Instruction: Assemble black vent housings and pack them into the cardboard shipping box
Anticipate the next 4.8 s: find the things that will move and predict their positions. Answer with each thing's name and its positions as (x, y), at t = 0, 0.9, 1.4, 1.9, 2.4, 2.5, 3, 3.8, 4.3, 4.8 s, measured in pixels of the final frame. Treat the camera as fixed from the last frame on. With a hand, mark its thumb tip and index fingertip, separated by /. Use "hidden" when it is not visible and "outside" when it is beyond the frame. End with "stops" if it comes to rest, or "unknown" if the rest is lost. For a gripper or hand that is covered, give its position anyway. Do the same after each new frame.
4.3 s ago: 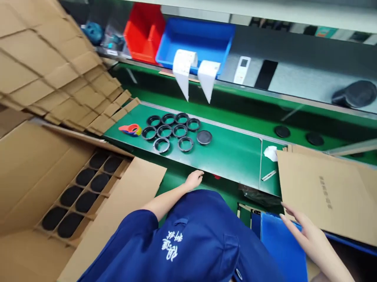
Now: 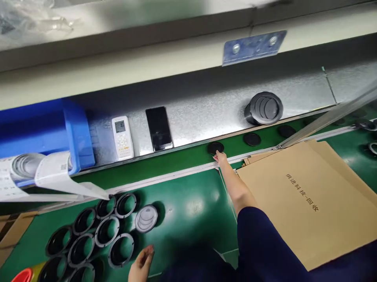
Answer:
assembled black vent housing: (146, 218) (146, 218) (146, 218) (146, 218) (146, 218) (146, 218) (146, 218) (154, 225) outside outside
round black louvered vent cover: (216, 147) (138, 254) (121, 267) (136, 275) (126, 253) (126, 251) (123, 253) (150, 247) outside outside
black vent housing ring: (121, 249) (121, 249) (121, 249) (121, 249) (122, 260) (122, 258) (118, 262) (141, 261) outside outside
left hand: (157, 247)/(156, 247) (106, 256)/(135, 234) (88, 269)/(120, 248) (121, 256)/(134, 258) outside outside outside (156, 266)/(137, 245) outside outside
right hand: (214, 151)/(214, 154) (136, 257)/(135, 250) (116, 268)/(116, 260) outside/(127, 257) (129, 272)/(120, 241) (125, 274)/(118, 243) outside/(108, 259) (157, 233)/(154, 209) outside outside

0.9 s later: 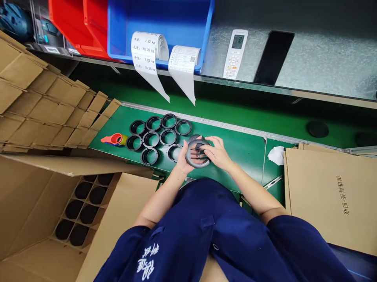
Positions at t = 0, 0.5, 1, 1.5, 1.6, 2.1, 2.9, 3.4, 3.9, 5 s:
assembled black vent housing: (197, 142) (197, 142) (197, 142) (197, 142) (197, 142) (197, 142) (197, 148) (96, 213) (104, 228) hidden
round black louvered vent cover: (199, 152) (187, 153) (186, 165) (174, 153) (174, 153) (174, 153) (188, 159) (75, 232) (106, 238) hidden
black vent housing ring: (175, 154) (175, 154) (175, 154) (174, 155) (173, 154) (172, 154) (185, 162) (73, 236) (100, 243) hidden
left hand: (185, 140)/(201, 139) (171, 141)/(190, 142) (182, 150)/(189, 156) (167, 168)/(168, 168) (164, 172)/(165, 172) (162, 173)/(162, 172) (194, 170)/(183, 153) (93, 230)/(66, 232) (111, 242)/(98, 234) unknown
right hand: (205, 150)/(199, 148) (196, 147)/(188, 146) (183, 179)/(183, 153) (175, 164)/(174, 144) (172, 164)/(171, 145) (164, 162)/(164, 150) (196, 154)/(198, 138) (110, 217)/(97, 194) (119, 225)/(102, 224) (132, 214)/(135, 204)

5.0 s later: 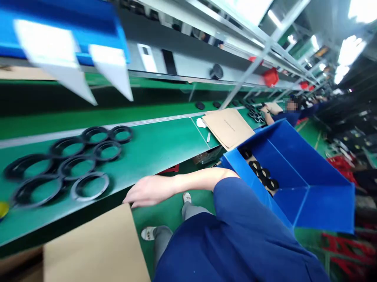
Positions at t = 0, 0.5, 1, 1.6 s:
bunch of black housing rings: hidden (253, 149) (244, 153) (249, 155)
right hand: (130, 211)/(125, 208) (269, 153)/(266, 154) (242, 154)/(241, 153) (248, 156)/(249, 156)

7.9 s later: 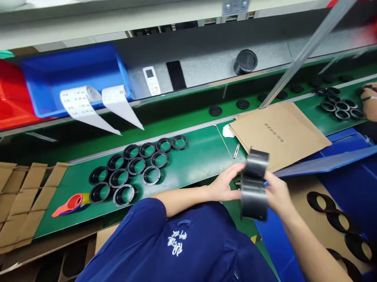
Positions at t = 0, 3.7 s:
left hand: (245, 192)/(245, 166) (218, 141)/(220, 130)
right hand: (241, 177)/(238, 169) (335, 240)/(328, 236)

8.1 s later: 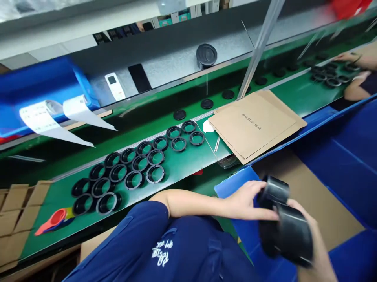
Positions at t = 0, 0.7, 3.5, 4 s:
bunch of black housing rings: (283, 219) (181, 164) (177, 161) (177, 161)
left hand: (276, 216)/(273, 187) (184, 165)/(185, 169) (165, 190)/(169, 193) unknown
right hand: (269, 209)/(267, 202) (216, 196)/(214, 193) unknown

